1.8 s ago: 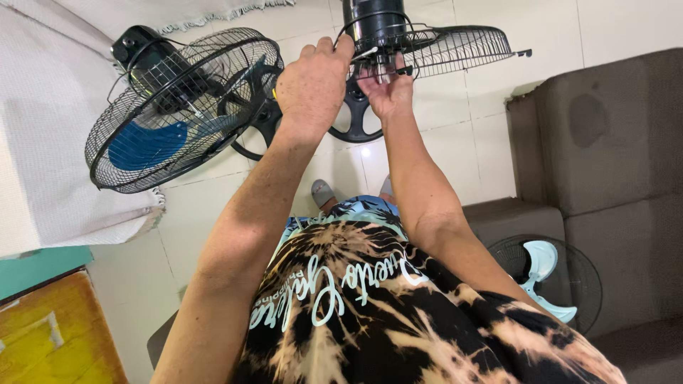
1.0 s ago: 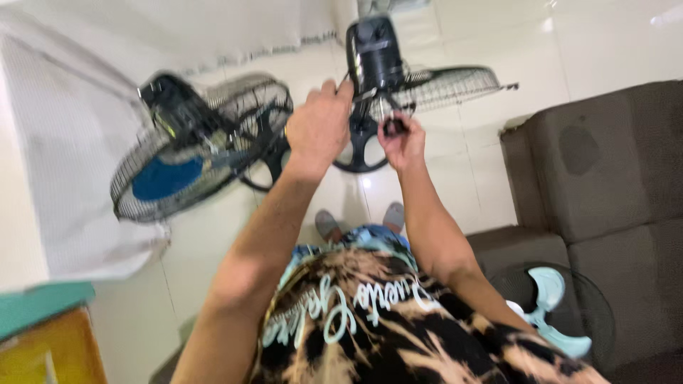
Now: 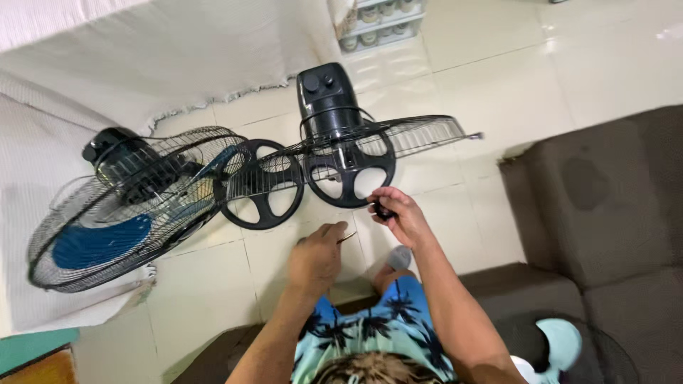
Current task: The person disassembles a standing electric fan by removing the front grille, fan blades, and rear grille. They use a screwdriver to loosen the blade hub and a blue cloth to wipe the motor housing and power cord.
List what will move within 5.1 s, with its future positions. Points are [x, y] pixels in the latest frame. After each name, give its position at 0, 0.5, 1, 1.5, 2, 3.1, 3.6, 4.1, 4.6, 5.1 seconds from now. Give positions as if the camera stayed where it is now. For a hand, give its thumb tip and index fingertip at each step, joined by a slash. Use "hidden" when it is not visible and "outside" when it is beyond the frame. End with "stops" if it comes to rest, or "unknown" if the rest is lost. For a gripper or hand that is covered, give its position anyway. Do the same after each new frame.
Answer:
black wire rear fan grille: [344, 151] [344, 151] [344, 151] [340, 122] [334, 136] [323, 176] [314, 227] [314, 227] [314, 227] [332, 184]
black plastic lock nut: [384, 209] [381, 220] [359, 241] [351, 252] hidden [350, 211] hidden hidden hidden hidden
yellow and black screwdriver: [344, 239] [323, 238] [307, 238] [294, 237] [294, 236] hidden [269, 236] [268, 238] [281, 225] [297, 210]
left hand: [338, 240]/[344, 224] [350, 221]/[352, 215] [318, 238]/[321, 232] [310, 241]/[314, 233] [306, 238]/[309, 229] [297, 215]/[297, 206] [278, 236]/[284, 226] [275, 230]/[267, 225] [293, 217]/[295, 204] [295, 254]/[295, 243]
right hand: [383, 197]/[378, 192] [374, 212]/[372, 212] [349, 234]/[347, 231] [342, 245]/[341, 236] [339, 233]/[339, 224] [337, 208]/[343, 196] [326, 207]/[328, 200] [323, 210]/[333, 204] [337, 198]/[345, 188] [373, 192]/[384, 188]

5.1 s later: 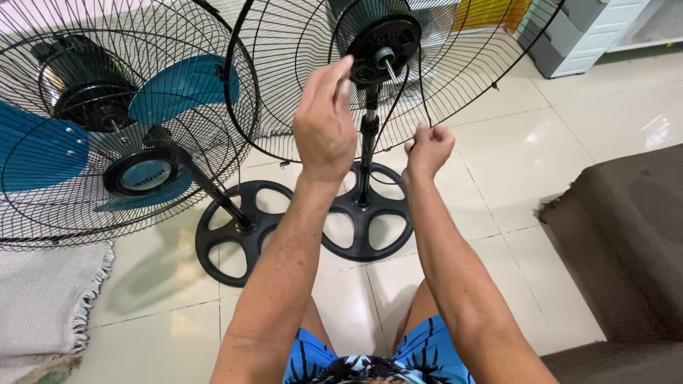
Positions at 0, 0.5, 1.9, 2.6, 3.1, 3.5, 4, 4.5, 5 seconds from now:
black wire rear fan grille: [388, 45] [377, 43] [373, 57] [369, 51] [370, 55] [367, 53] [367, 49] [382, 69] [488, 119]
black plastic lock nut: hidden [390, 165] [385, 162] [383, 163] [380, 167] [382, 169] [385, 168] [403, 181] [486, 225]
yellow and black screwdriver: [328, 115] [358, 78] [357, 75] [366, 70] [371, 71] [370, 66] [356, 86] [353, 105] [350, 126]
left hand: [347, 83]/[348, 64] [367, 85]/[359, 98] [364, 76]/[356, 90] [379, 65]/[371, 85] [374, 68]/[368, 79] [370, 67]/[368, 84] [359, 82]/[356, 89] [329, 131]/[322, 108] [359, 129]/[356, 117]
right hand: [421, 125]/[433, 125] [393, 140]/[391, 144] [386, 139]/[388, 138] [382, 144]/[382, 137] [380, 148]/[379, 141] [382, 151]/[382, 142] [386, 149]/[387, 143] [404, 160]/[403, 154] [493, 209]/[492, 204]

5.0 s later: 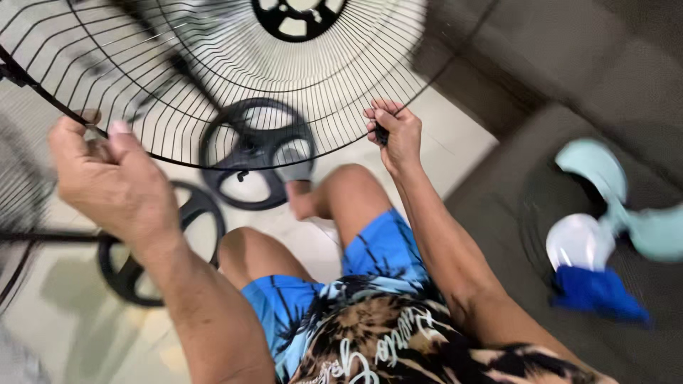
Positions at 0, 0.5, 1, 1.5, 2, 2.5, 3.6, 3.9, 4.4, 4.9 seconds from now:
black wire rear fan grille: [297, 13] [498, 93] [615, 220] [656, 255] [647, 260] [619, 261] stops
black plastic lock nut: [381, 133] [529, 197] [581, 305] [585, 343] [582, 343] [578, 335] [564, 266] [556, 260] [540, 251] [551, 255]
yellow and black screwdriver: [98, 131] [367, 73] [458, 185] [475, 227] [471, 226] [478, 218] [464, 201] [462, 202] [466, 211] [464, 241]
left hand: [120, 126]/[97, 114] [372, 88]/[371, 56] [487, 168]/[493, 141] [515, 211]/[509, 188] [508, 208]/[497, 189] [509, 194]/[506, 186] [480, 168]/[491, 180] [474, 164]/[490, 178] [474, 173]/[490, 188] [486, 222]/[485, 222]
right hand: [380, 113]/[377, 105] [528, 177]/[529, 172] [582, 289]/[582, 285] [583, 328]/[583, 327] [581, 328]/[581, 330] [590, 322]/[578, 324] [532, 258]/[557, 253] [530, 257]/[555, 251] [515, 247]/[539, 238] [575, 279]/[578, 278]

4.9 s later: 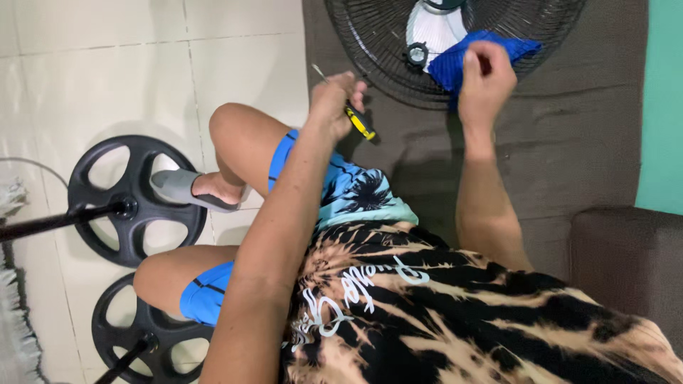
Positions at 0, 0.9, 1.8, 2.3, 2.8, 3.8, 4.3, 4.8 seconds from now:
black wire rear fan grille: [450, 13] [448, 24] [429, 31] stops
yellow and black screwdriver: [351, 112] [369, 116] [373, 127] [388, 111] hidden hidden hidden hidden
blue cloth: [470, 60] [482, 56] [419, 175] [416, 168] [141, 262] outside outside outside
black standing fan body: [27, 227] [27, 227] [27, 227] [27, 227] [27, 227] [27, 227] outside outside
left hand: [352, 75]/[353, 75] [376, 67]/[372, 74] [364, 86]/[368, 89] [313, 71]/[310, 65] [147, 166]/[174, 149] outside outside outside
right hand: [466, 56]/[467, 53] [457, 82]/[477, 71] [391, 141]/[389, 134] [400, 121]/[409, 106] [105, 156]/[124, 153] [11, 327]/[1, 310] [0, 249]/[19, 253] [43, 237]/[56, 252]

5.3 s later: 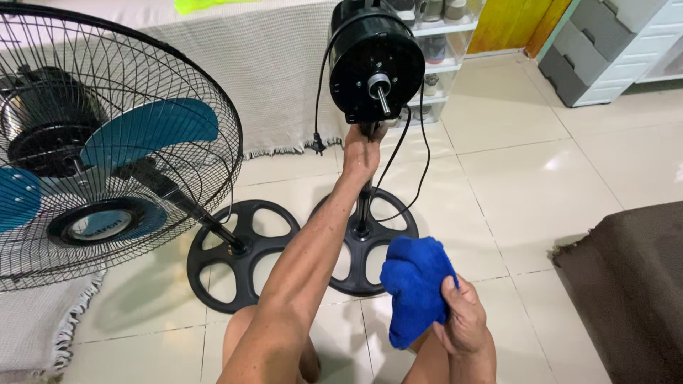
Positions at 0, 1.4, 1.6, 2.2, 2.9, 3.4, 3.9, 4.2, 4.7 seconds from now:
blue cloth: [417, 288] [422, 301] [422, 303] [426, 321] [472, 290] [438, 285] [442, 268] [427, 274] [425, 280]
black standing fan body: [368, 144] [366, 181] [368, 181] [393, 212] stops
black power cord: [426, 149] [426, 149] [426, 149] [406, 202] [480, 236] [470, 274] [421, 297] [454, 246] [451, 254]
left hand: [380, 126]/[377, 118] [388, 160]/[371, 141] [380, 176]/[366, 165] [302, 113]/[310, 121] [463, 258]/[472, 241] [429, 289]/[445, 278] [412, 310]/[416, 294] [409, 290]/[417, 285] [411, 282]/[417, 280]
right hand: [449, 277]/[422, 266] [457, 293]/[432, 277] [459, 295]/[435, 279] [447, 295]/[444, 302] [515, 314]/[493, 274] [450, 293]/[446, 267] [459, 262]/[449, 250] [444, 274]/[437, 259] [431, 286]/[433, 273]

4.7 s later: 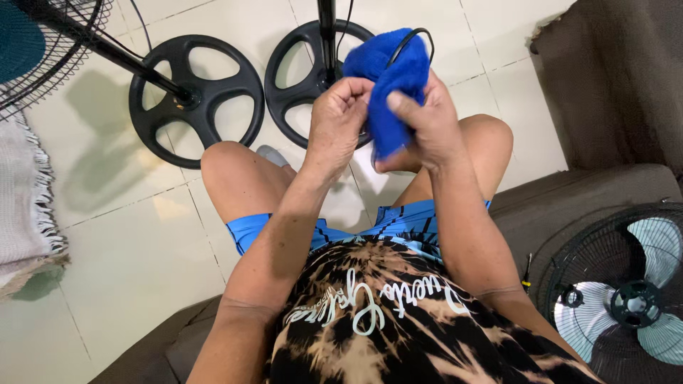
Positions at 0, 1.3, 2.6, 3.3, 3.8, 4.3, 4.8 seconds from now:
blue cloth: [388, 85] [391, 78] [391, 78] [401, 64] [386, 86] stops
black power cord: [418, 33] [433, 31] [439, 11] [381, 148] [363, 171] [363, 190] [372, 140]
left hand: [373, 95]/[380, 92] [371, 121]/[375, 129] [372, 134]/[380, 128] [369, 180]/[375, 185] [371, 132]/[381, 140] [374, 155]/[381, 154] [370, 152]/[373, 152]
right hand: [396, 89]/[397, 75] [417, 53]/[405, 55] [405, 55]/[402, 48] [419, 34]/[414, 38] [398, 63]/[395, 57] [394, 64]/[388, 58] [392, 58]/[386, 61]

